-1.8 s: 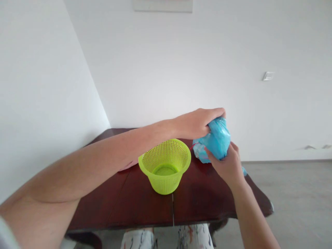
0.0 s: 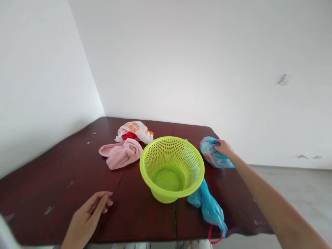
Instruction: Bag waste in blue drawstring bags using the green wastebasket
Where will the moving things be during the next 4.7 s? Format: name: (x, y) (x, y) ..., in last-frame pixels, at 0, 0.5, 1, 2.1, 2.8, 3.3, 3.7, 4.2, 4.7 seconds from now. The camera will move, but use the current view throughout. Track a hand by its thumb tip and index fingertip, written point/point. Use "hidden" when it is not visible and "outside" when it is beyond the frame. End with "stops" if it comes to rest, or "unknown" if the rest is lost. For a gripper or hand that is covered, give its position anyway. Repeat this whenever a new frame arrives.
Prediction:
blue drawstring bag with long red loops: (215, 153) (240, 160) (249, 180) outside outside outside outside outside outside
large stuffed white and orange plastic bag: (134, 131) (134, 131) hidden (156, 139) stops
left hand: (109, 195)/(111, 196) (145, 129)/(129, 118) unknown
right hand: (215, 146)/(215, 145) (249, 151)/(251, 153) (259, 169)/(261, 168) (233, 243)/outside (208, 229)/(199, 226) (237, 219)/(231, 222) (262, 207)/(257, 208) (258, 207)/(260, 215) (277, 218)/(268, 211)

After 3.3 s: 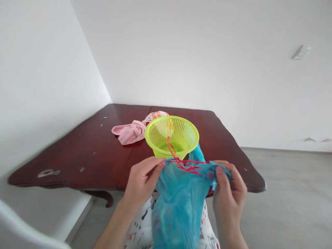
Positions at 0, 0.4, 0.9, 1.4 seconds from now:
blue drawstring bag with long red loops: (182, 201) (184, 194) (192, 198) (213, 214)
left hand: (164, 163)/(169, 163) (136, 157)/(143, 163) (148, 158)/(148, 159) unknown
right hand: (217, 165)/(213, 168) (238, 158)/(237, 162) (234, 157)/(239, 167) (237, 150)/(237, 154)

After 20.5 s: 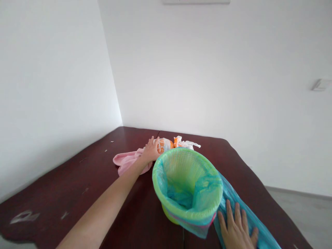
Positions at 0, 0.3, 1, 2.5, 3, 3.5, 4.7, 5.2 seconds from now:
large stuffed white and orange plastic bag: (161, 146) (162, 147) (165, 133) (195, 164) (188, 151) (186, 159) (183, 170) (179, 181)
left hand: (165, 153)/(158, 138) (163, 154)/(161, 146) (156, 140)/(150, 127) (192, 175)/(188, 132) (181, 155)/(181, 140) (187, 166)/(180, 148) (180, 184)/(184, 150) (182, 174)/(177, 178)

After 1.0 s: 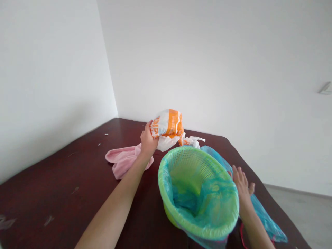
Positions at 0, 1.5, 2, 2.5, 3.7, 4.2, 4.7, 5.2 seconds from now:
large stuffed white and orange plastic bag: (167, 128) (209, 168) (198, 152) (197, 161) (192, 173) (188, 185) (190, 187) (189, 189)
left hand: (157, 135)/(152, 121) (209, 183)/(203, 130) (193, 157)/(192, 138) (199, 170)/(190, 147) (193, 193)/(196, 150) (193, 179)/(186, 183) (193, 165)/(190, 169) (156, 219)/(166, 240)
right hand: (229, 173)/(230, 164) (209, 180)/(209, 154) (201, 163)/(221, 129) (206, 166)/(206, 138) (211, 172)/(198, 150) (197, 190)/(192, 195) (201, 178)/(200, 185) (220, 242)/(224, 242)

